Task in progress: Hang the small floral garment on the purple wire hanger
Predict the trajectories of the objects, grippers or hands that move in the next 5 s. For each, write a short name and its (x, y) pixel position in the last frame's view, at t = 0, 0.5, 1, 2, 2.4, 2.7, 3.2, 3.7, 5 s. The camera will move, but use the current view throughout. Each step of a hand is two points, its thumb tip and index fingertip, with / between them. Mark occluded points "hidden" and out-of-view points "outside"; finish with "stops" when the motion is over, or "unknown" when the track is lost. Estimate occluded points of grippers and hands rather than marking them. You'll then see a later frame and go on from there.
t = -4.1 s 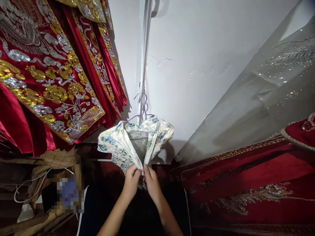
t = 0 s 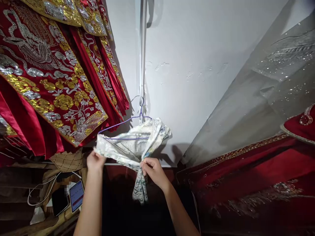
small white floral garment: (135, 151) (157, 179) (145, 195) (147, 156) (154, 150) (159, 148) (147, 145) (166, 161) (140, 156)
purple wire hanger: (135, 127) (134, 128) (134, 128) (144, 129) (153, 126) (165, 115) (149, 101) (151, 119) (132, 120)

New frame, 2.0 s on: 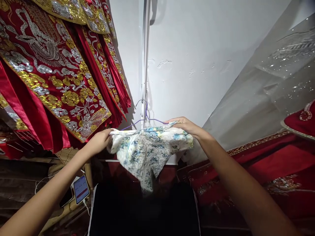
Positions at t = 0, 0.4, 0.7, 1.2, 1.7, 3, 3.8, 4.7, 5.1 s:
small white floral garment: (148, 151) (155, 145) (160, 143) (148, 140) (166, 154) (141, 151) (128, 145) (134, 148) (134, 145)
purple wire hanger: (145, 125) (155, 122) (166, 111) (151, 97) (153, 113) (134, 116) (134, 116) (138, 106) (138, 106)
left hand: (113, 137)/(115, 137) (122, 124)/(124, 124) (125, 110)/(126, 105) (117, 94)/(120, 94) (149, 107)/(154, 107) (120, 155)/(121, 151) (130, 161)/(126, 156) (141, 169)/(139, 174) (137, 132)/(139, 122)
right hand: (172, 126)/(165, 123) (183, 127)/(176, 124) (196, 120)/(189, 115) (178, 101)/(169, 98) (183, 127)/(173, 120) (184, 125)/(177, 129) (141, 162)/(142, 172) (148, 114)/(146, 121) (145, 123)/(142, 131)

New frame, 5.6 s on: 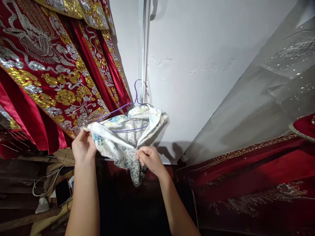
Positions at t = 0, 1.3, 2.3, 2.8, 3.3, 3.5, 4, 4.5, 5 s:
small white floral garment: (129, 139) (133, 156) (135, 148) (146, 149) (148, 148) (148, 138) (114, 204) (142, 142) (139, 150)
purple wire hanger: (130, 115) (139, 113) (143, 115) (142, 110) (140, 112) (130, 103) (106, 160) (156, 104) (142, 119)
left hand: (87, 125)/(91, 128) (118, 158)/(119, 158) (111, 119)/(114, 115) (109, 112)/(109, 112) (113, 117)/(114, 121) (108, 109)/(113, 114) (127, 127)/(140, 141) (107, 137)/(124, 136) (123, 158)/(123, 154)
right hand: (139, 152)/(138, 161) (153, 132)/(151, 119) (164, 134)/(165, 118) (176, 123)/(173, 124) (188, 116)/(174, 117) (206, 109)/(175, 109) (147, 158)/(148, 135) (175, 125)/(177, 103) (168, 149)/(168, 144)

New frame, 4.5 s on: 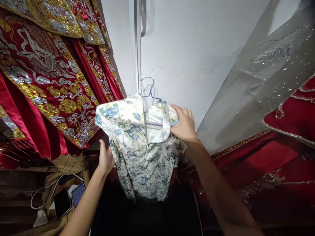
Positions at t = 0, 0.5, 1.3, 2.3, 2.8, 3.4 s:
small white floral garment: (140, 144) (138, 153) (138, 145) (139, 141) (142, 163) (145, 182)
purple wire hanger: (152, 108) (139, 123) (139, 120) (137, 116) (132, 122) (139, 117)
left hand: (106, 141)/(123, 140) (123, 162)/(122, 158) (140, 172)/(140, 169) (103, 121)/(106, 120) (121, 151)/(121, 153) (150, 158)/(153, 160)
right hand: (169, 127)/(170, 107) (164, 149)/(164, 144) (141, 169)/(144, 179) unknown

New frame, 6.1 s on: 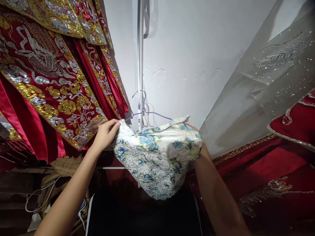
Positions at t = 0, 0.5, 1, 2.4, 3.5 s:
small white floral garment: (157, 156) (150, 150) (134, 186) (146, 147) (136, 152)
purple wire hanger: (146, 120) (145, 116) (135, 143) (134, 117) (134, 117)
left hand: (120, 124)/(122, 126) (109, 128)/(108, 126) (134, 160)/(135, 144) (140, 166)/(143, 171) (139, 128)/(138, 114)

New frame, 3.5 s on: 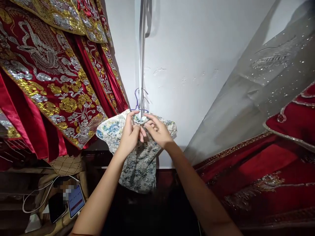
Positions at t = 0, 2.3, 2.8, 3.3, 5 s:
small white floral garment: (138, 149) (137, 171) (141, 160) (145, 152) (143, 171)
purple wire hanger: (139, 113) (139, 113) (149, 121) (146, 118) (107, 132)
left hand: (141, 126)/(140, 112) (125, 177)/(125, 180) (108, 146)/(111, 147) (115, 129)/(117, 129) (112, 122)/(111, 130)
right hand: (147, 127)/(144, 121) (146, 138)/(146, 134) (160, 138)/(164, 143) (178, 131)/(179, 114) (160, 162)/(145, 159)

